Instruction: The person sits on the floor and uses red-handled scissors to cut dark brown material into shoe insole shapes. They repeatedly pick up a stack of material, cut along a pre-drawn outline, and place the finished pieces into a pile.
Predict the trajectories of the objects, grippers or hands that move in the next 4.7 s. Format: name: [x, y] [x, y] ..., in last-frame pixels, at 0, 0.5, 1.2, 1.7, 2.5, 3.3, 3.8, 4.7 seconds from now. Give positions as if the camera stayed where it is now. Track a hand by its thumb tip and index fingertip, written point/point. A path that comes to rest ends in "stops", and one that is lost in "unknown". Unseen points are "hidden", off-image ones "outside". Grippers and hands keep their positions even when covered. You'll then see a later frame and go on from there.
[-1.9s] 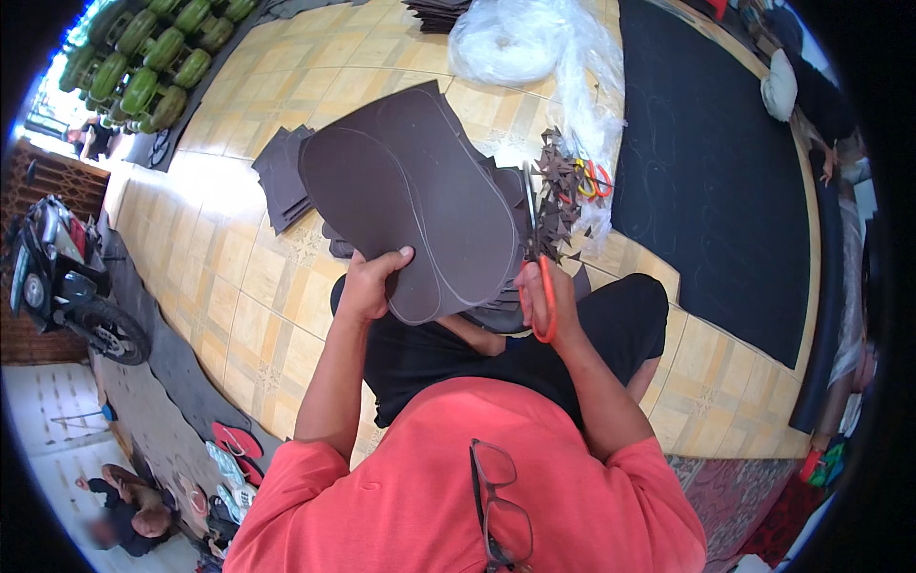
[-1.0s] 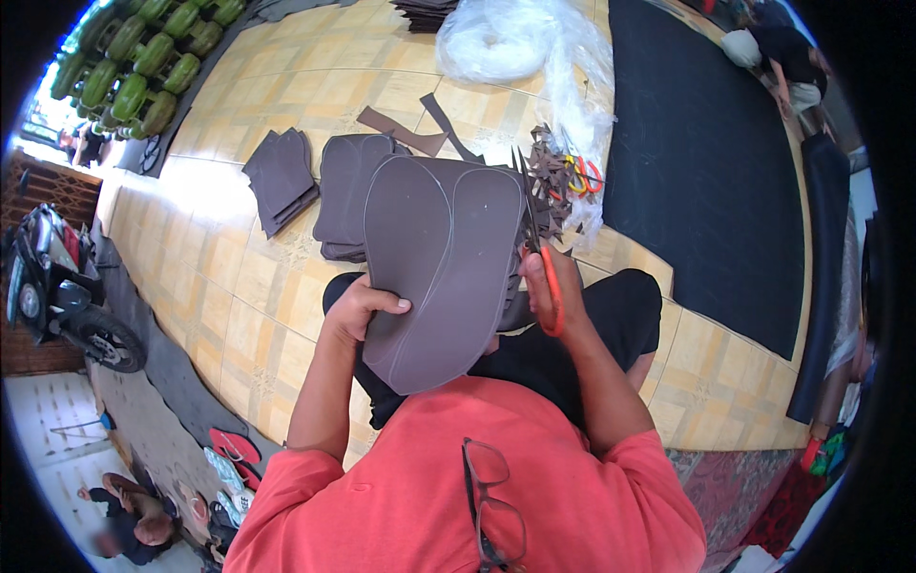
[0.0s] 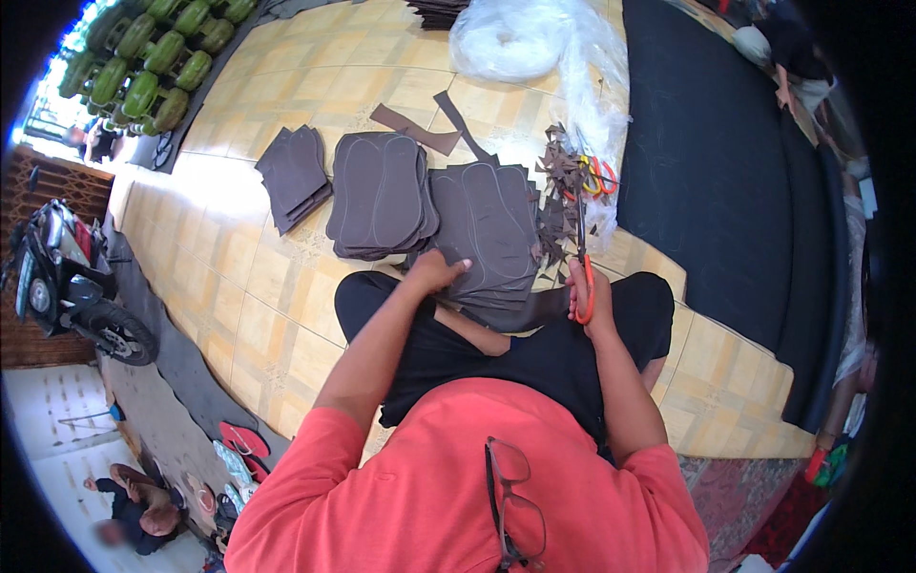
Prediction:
red-handled scissors: [582, 255] [587, 252] [587, 251] [550, 251] [538, 254] [560, 232] [565, 250] [563, 244]
brown sheet with two insole outlines: [481, 225] [486, 217] [454, 159] [411, 180] [388, 176] [464, 263] [430, 266] [419, 204]
left hand: [470, 266]/[437, 268] [474, 253]/[459, 250] [454, 212]/[441, 190] [423, 225]/[407, 200] [401, 224]/[389, 198] [422, 292]/[431, 258] [382, 289]/[397, 252] [445, 278]/[443, 244]
right hand: [573, 259]/[570, 285] [577, 254]/[571, 280] [578, 255]/[573, 280] [540, 260]/[537, 266] [533, 262]/[530, 283] [542, 239]/[547, 243] [558, 266]/[568, 278] [525, 263]/[521, 254]

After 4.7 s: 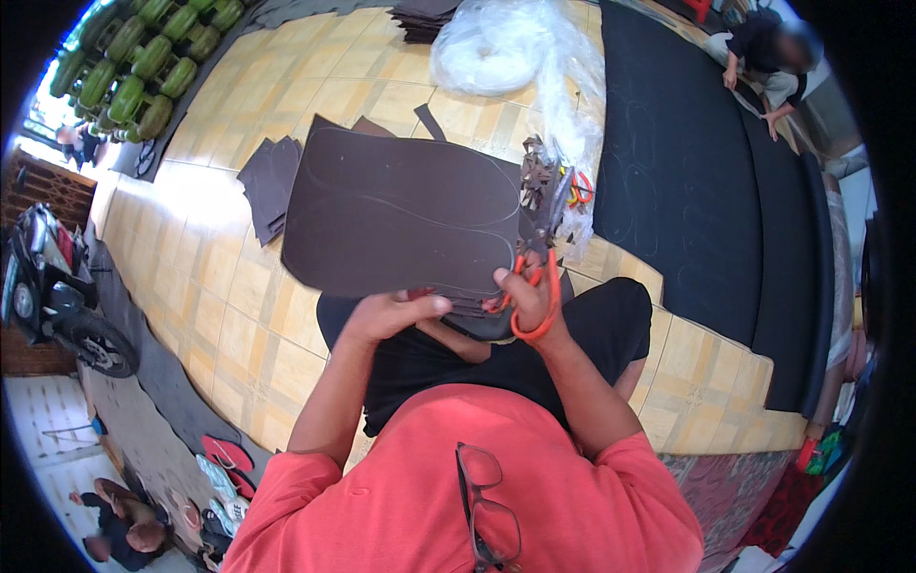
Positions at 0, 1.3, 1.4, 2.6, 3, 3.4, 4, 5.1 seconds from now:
red-handled scissors: [541, 251] [506, 268] [507, 270] [527, 256] [533, 256] [548, 263] [527, 271] [529, 273]
brown sheet with two insole outlines: [404, 212] [372, 203] [374, 206] [422, 279] [412, 281] [351, 204] stops
left hand: [427, 286]/[424, 253] [386, 253]/[380, 228] [387, 255]/[381, 230] [384, 311]/[399, 275] [374, 309]/[389, 273] [329, 227]/[305, 220] [362, 279]/[349, 273] unknown
right hand: [505, 270]/[501, 261] [498, 275]/[500, 286] [501, 277]/[501, 288] [517, 268]/[525, 276] [529, 264]/[526, 284] [546, 265]/[543, 290] [515, 276]/[531, 280] [517, 282]/[533, 282]

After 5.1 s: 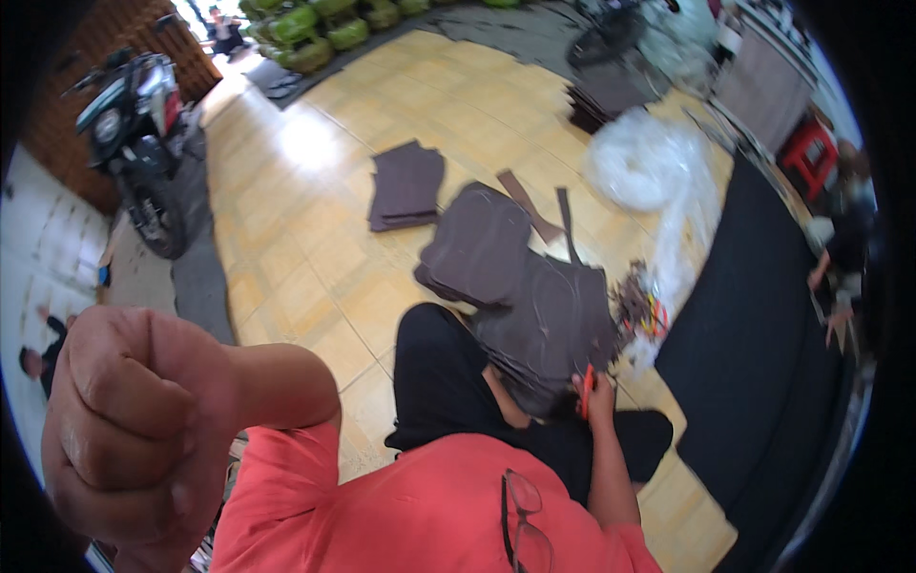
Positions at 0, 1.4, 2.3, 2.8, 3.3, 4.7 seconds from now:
red-handled scissors: [590, 375] [601, 360] [634, 365] [647, 370] stops
brown sheet with two insole outlines: [555, 318] [555, 318] [598, 318] [622, 330] [634, 326] [586, 276]
left hand: outside/[136, 513] [528, 341]/[502, 309] [554, 355]/[553, 336] unknown
right hand: [577, 379]/[588, 385] [583, 374]/[593, 374] [621, 372]/[635, 368] [634, 371]/[639, 378] [643, 370]/[650, 373] [647, 372]/[631, 369]

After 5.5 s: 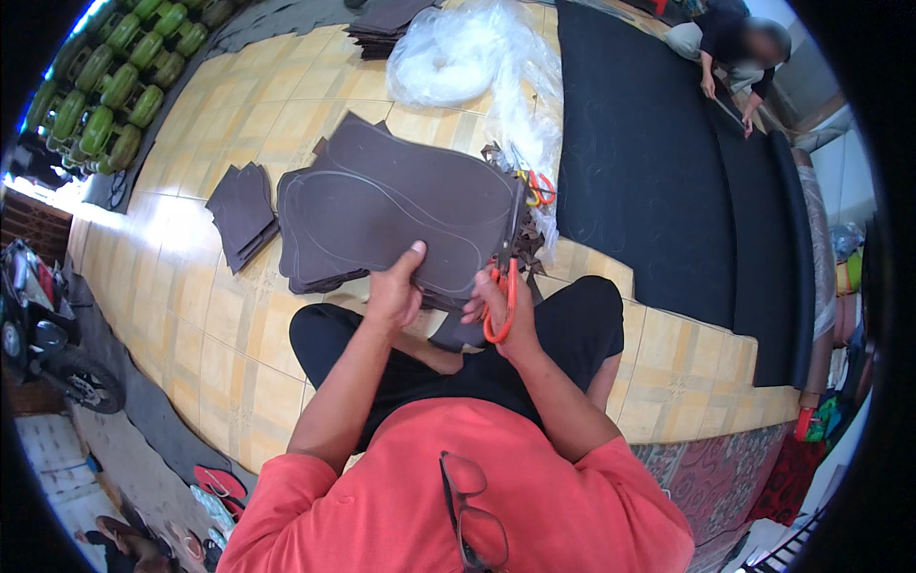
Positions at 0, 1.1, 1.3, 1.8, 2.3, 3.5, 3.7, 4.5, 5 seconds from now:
red-handled scissors: [505, 261] [485, 272] [489, 273] [495, 256] [503, 264] [537, 259] [535, 259] [542, 254] [517, 245]
brown sheet with two insole outlines: [396, 208] [355, 206] [363, 208] [405, 275] [397, 288] [329, 220] stops
narrow brown single-insole piece: hidden hidden hidden hidden hidden [470, 242] [470, 242] [459, 251] [389, 232]
left hand: [421, 245]/[412, 222] [362, 257]/[354, 231] [363, 258]/[356, 233] [371, 303]/[373, 269] [356, 308]/[365, 273] [430, 270]/[407, 250] [437, 270]/[414, 249] [418, 293]/[432, 257] [436, 298]/[432, 255]
right hand: [485, 275]/[482, 270] [483, 277]/[478, 301] [486, 279]/[482, 300] [484, 266]/[489, 272] [493, 276]/[508, 286] [529, 262]/[520, 289] [528, 262]/[519, 288] [533, 254]/[518, 265] [474, 258]/[469, 255]

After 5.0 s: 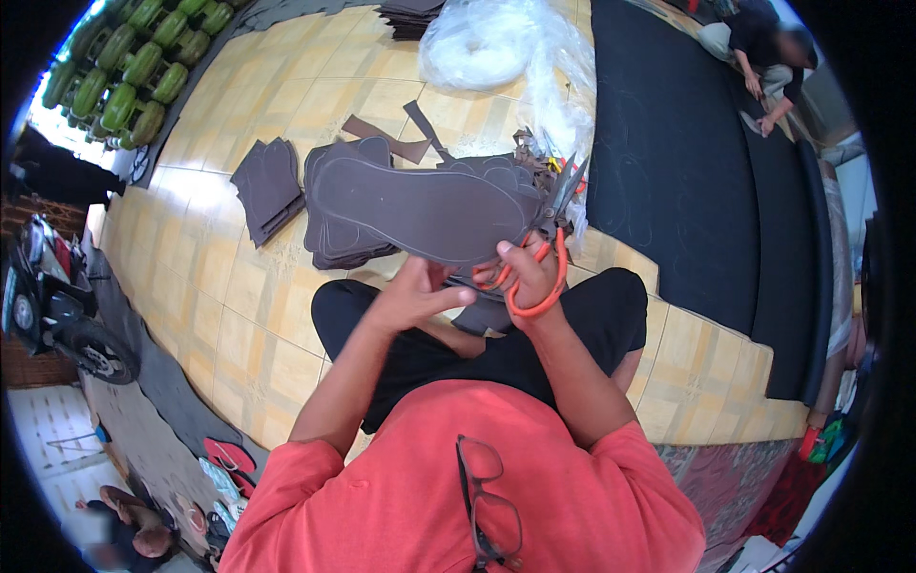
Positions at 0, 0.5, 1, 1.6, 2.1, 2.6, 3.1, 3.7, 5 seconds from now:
red-handled scissors: [548, 229] [487, 256] [491, 263] [512, 253] [509, 248] [488, 254] [487, 244] [537, 264] [532, 249]
narrow brown single-insole piece: [419, 209] [352, 175] [362, 173] [404, 198] [397, 259] [446, 282] [441, 289] [380, 185] [338, 199]
left hand: [464, 278]/[462, 234] [410, 207]/[406, 183] [411, 212]/[407, 189] [436, 249]/[430, 221] [373, 177]/[374, 164] [432, 205]/[432, 192] [441, 219]/[442, 204] [340, 192]/[330, 183] [426, 268]/[415, 254]
right hand: [505, 239]/[499, 237] [469, 272]/[482, 260] [479, 278]/[499, 295] [492, 267]/[487, 276] [491, 267]/[492, 274] [469, 266]/[483, 264] [480, 251]/[486, 264] [535, 268]/[529, 296] [524, 254]/[523, 281]

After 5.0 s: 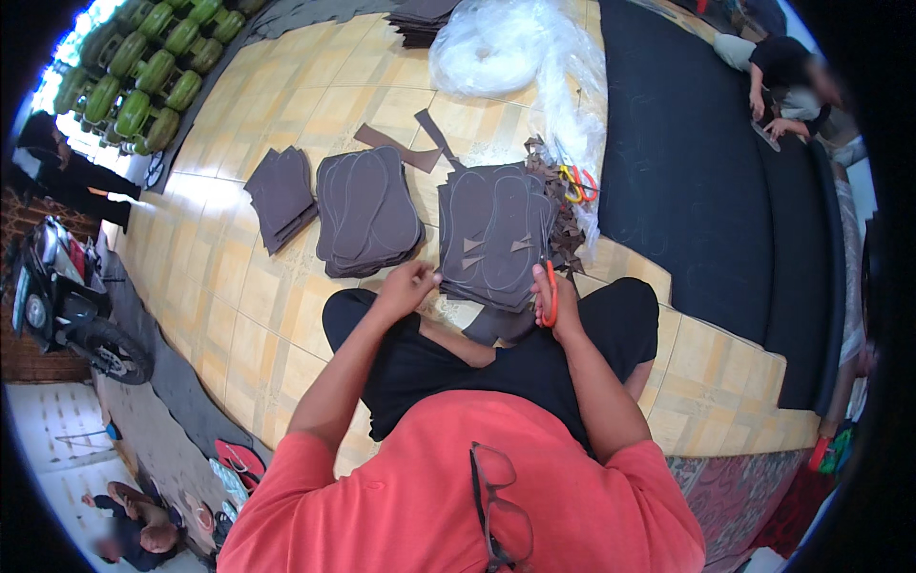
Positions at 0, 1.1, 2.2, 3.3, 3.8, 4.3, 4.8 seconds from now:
red-handled scissors: [545, 261] [545, 261] [512, 257] [530, 247] [528, 270] [541, 267] [524, 261]
brown sheet with two insole outlines: [492, 233] [426, 185] [379, 193] [439, 274] [405, 280] [420, 310] [403, 208]
left hand: [440, 279]/[429, 264] [432, 230]/[424, 210] [408, 249]/[393, 218] [395, 320]/[410, 276] [352, 318]/[377, 277] [366, 331]/[394, 293] [444, 277]/[439, 247]
right hand: [537, 266]/[536, 293] [532, 267]/[535, 289] [505, 266]/[499, 280] [516, 257]/[526, 252] [521, 284]/[538, 297] [534, 295]/[532, 298] [492, 280]/[493, 281]

